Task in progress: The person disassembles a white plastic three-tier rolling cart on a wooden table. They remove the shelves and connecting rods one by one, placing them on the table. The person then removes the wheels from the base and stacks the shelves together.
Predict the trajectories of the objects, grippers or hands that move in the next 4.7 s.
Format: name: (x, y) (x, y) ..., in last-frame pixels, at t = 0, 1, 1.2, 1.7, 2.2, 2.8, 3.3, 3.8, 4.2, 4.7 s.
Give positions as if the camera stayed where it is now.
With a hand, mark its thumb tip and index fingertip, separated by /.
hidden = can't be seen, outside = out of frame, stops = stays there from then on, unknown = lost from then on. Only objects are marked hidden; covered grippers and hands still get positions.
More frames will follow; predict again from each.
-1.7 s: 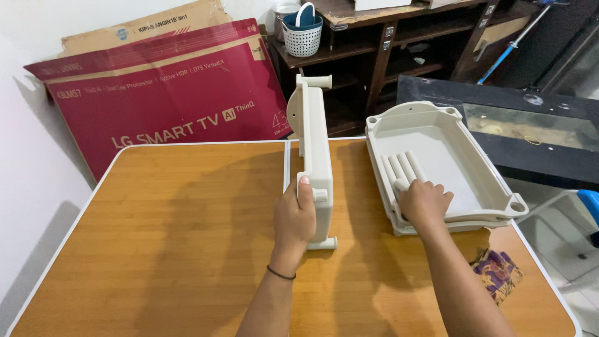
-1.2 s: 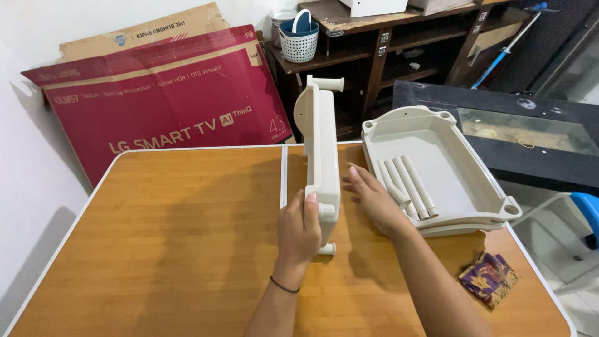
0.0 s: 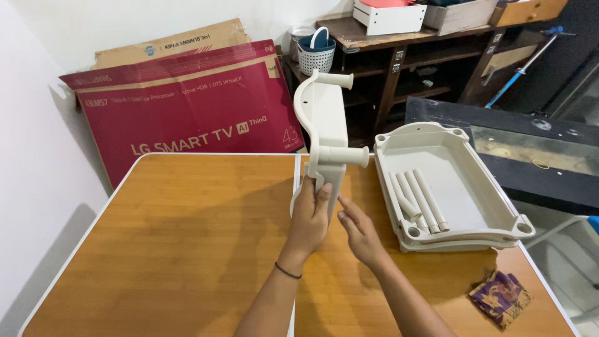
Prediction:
white plastic shelf tray: (324, 145) (332, 160) (328, 160) (325, 158) (323, 157) (326, 151) (328, 155) (324, 153) (319, 154) (336, 155)
short white plastic leg: (344, 156) (355, 173) (352, 170) (354, 159) (350, 159) (350, 158) (351, 153) (352, 154) (381, 157) (422, 181)
short white plastic leg: (335, 81) (350, 88) (348, 87) (333, 78) (338, 78) (340, 76) (340, 75) (340, 77) (329, 76) (353, 80)
left hand: (328, 183)/(328, 169) (331, 150)/(331, 165) (328, 149)/(327, 161) (332, 139)/(333, 135) (331, 135)/(337, 140) (335, 135)/(340, 141) (337, 131)/(341, 142) (333, 129)/(332, 136) (327, 126)/(330, 135) (348, 136)/(344, 141)
right hand: (340, 212)/(337, 193) (357, 158)/(354, 182) (354, 162)/(344, 175) (359, 141)/(351, 155) (354, 171)/(332, 126) (362, 155)/(346, 125) (359, 149)/(359, 141) (352, 167)/(365, 157) (394, 152)/(396, 146) (418, 188)/(432, 192)

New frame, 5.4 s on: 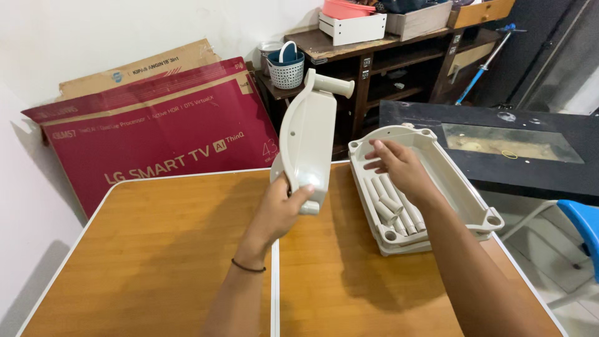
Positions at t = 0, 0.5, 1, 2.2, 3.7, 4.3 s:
white plastic shelf tray: (307, 145) (310, 179) (302, 182) (307, 182) (312, 181) (304, 160)
short white plastic leg: (334, 86) (312, 159) (307, 200) (322, 200) (398, 199) (390, 209)
short white plastic leg: hidden (316, 103) (296, 106) (308, 106) (308, 106) (290, 80)
left hand: (311, 186)/(310, 169) (317, 249)/(317, 241) (290, 183)/(296, 182) (297, 182)/(301, 190) (306, 190)/(310, 200) (301, 222)/(304, 223)
right hand: (379, 143)/(369, 142) (324, 147)/(327, 155) (309, 185)/(318, 193) (323, 209)/(334, 200) (398, 203)/(409, 194) (323, 181)/(326, 164)

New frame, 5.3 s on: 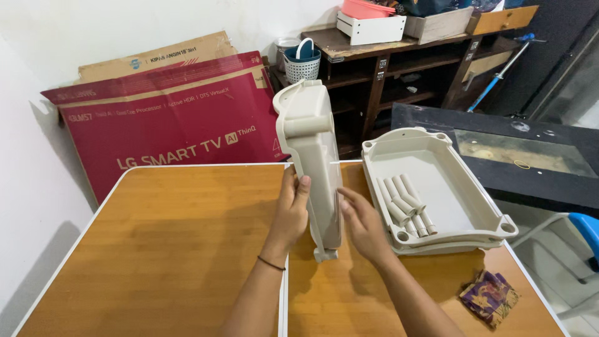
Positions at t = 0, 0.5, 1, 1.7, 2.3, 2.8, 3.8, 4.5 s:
white plastic shelf tray: (314, 164) (332, 165) (329, 162) (318, 164) (315, 160) (328, 162) (334, 159) (320, 204)
short white plastic leg: (308, 124) (344, 159) (350, 166) (336, 157) (351, 152) (404, 179) (409, 192) (429, 199)
long white connecting rod: (419, 204) (419, 204) (419, 204) (419, 204) hidden hidden (439, 200) (433, 194)
left hand: (305, 175)/(307, 159) (332, 196)/(335, 182) (336, 152)/(336, 160) (308, 141)/(317, 154) (306, 136)/(316, 154) (327, 143)/(330, 156) (314, 182)/(321, 169) (278, 255)/(286, 247)
right hand: (344, 204)/(339, 187) (361, 140)/(351, 158) (359, 152)/(360, 176) (329, 162)/(344, 157) (359, 158)/(363, 152) (404, 184)/(412, 175) (398, 191)/(404, 184) (373, 215)/(370, 216)

